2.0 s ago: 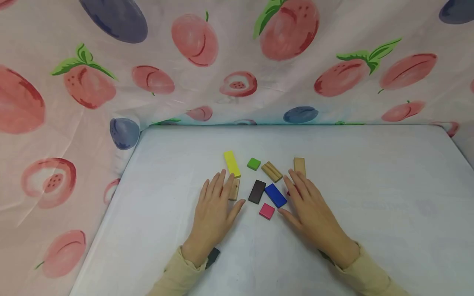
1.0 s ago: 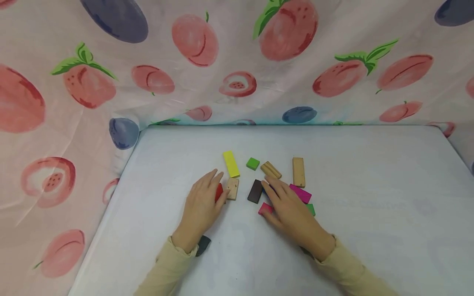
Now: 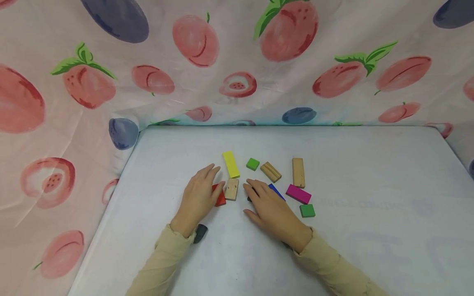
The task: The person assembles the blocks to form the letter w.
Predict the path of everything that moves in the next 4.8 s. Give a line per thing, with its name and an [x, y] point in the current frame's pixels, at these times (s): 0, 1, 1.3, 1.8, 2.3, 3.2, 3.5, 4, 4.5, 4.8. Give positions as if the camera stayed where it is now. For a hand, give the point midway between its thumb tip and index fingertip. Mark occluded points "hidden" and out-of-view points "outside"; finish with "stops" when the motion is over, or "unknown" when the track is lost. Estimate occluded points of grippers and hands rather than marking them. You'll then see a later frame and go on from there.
yellow rectangular block: [231, 164] [231, 164] [231, 164] [231, 164] [229, 164] [225, 163] [224, 162] stops
left hand: [223, 176] [231, 169] stops
right hand: [245, 199] [231, 196] [228, 196] [230, 197] [232, 194] [233, 193] [231, 190] stops

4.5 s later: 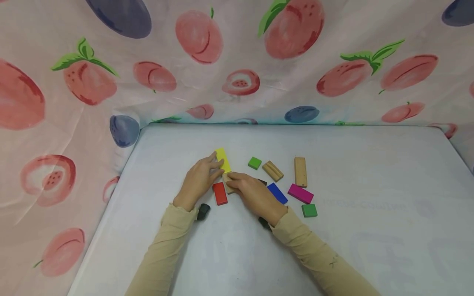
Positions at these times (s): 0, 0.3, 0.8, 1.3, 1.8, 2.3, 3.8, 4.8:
pink square block: hidden hidden [268, 208] [268, 208] [268, 207] [269, 207] [256, 211] [240, 205]
right hand: [232, 187] [233, 186] [248, 183] [259, 191] [267, 200] [271, 209] [257, 214] [240, 208]

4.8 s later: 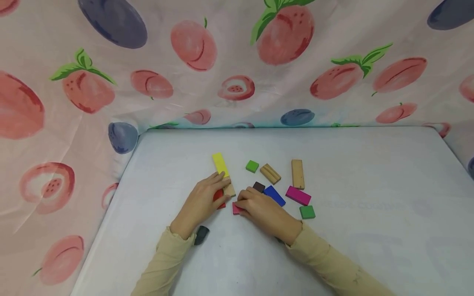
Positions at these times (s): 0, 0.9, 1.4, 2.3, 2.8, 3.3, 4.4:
red rectangular block: [219, 197] [219, 197] [219, 197] [217, 197] [218, 199] [219, 193] [240, 184]
left hand: [231, 189] [231, 190] [231, 190] [225, 195] [222, 200] [223, 194] [244, 183]
right hand: [238, 210] [236, 203] [236, 203] [238, 203] [247, 201] [251, 200] [255, 198]

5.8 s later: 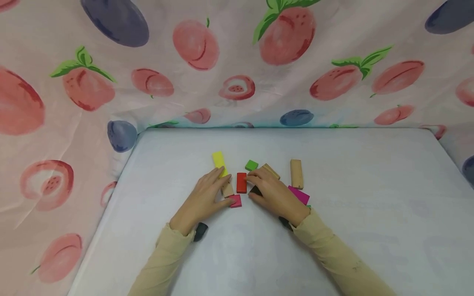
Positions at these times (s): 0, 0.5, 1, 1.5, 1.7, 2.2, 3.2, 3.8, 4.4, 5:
dark brown rectangular block: [256, 191] [256, 191] [256, 191] [256, 191] [256, 191] [256, 191] [257, 187] [256, 188] [253, 179] [246, 171]
right hand: [248, 188] [245, 183] [244, 185] [245, 187] [245, 187] [253, 187] [258, 189] [257, 189] [253, 179] [244, 172]

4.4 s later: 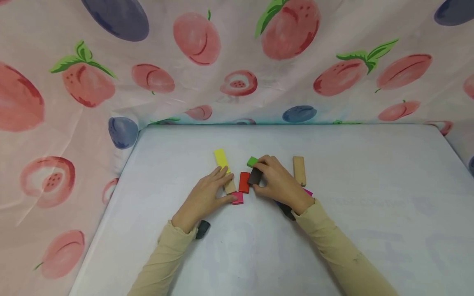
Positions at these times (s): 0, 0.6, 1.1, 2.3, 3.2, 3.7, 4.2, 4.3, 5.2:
dark brown rectangular block: [256, 176] [247, 169] [245, 166] [242, 161] [249, 163] stops
right hand: [255, 176] [246, 169] [243, 165] [241, 161] [248, 163] [247, 163] [246, 164] [247, 164] [260, 163]

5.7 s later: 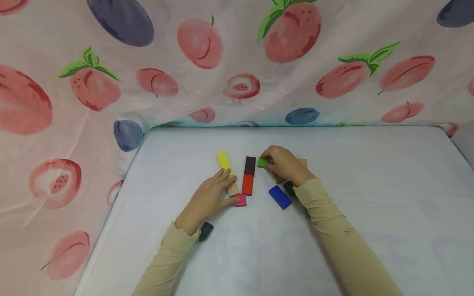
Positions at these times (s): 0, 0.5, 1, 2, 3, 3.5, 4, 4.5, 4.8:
light green square block: [263, 163] [262, 157] [261, 154] stops
right hand: [264, 162] [264, 157] [263, 154] [260, 153] [264, 154] [271, 162] [276, 172] stops

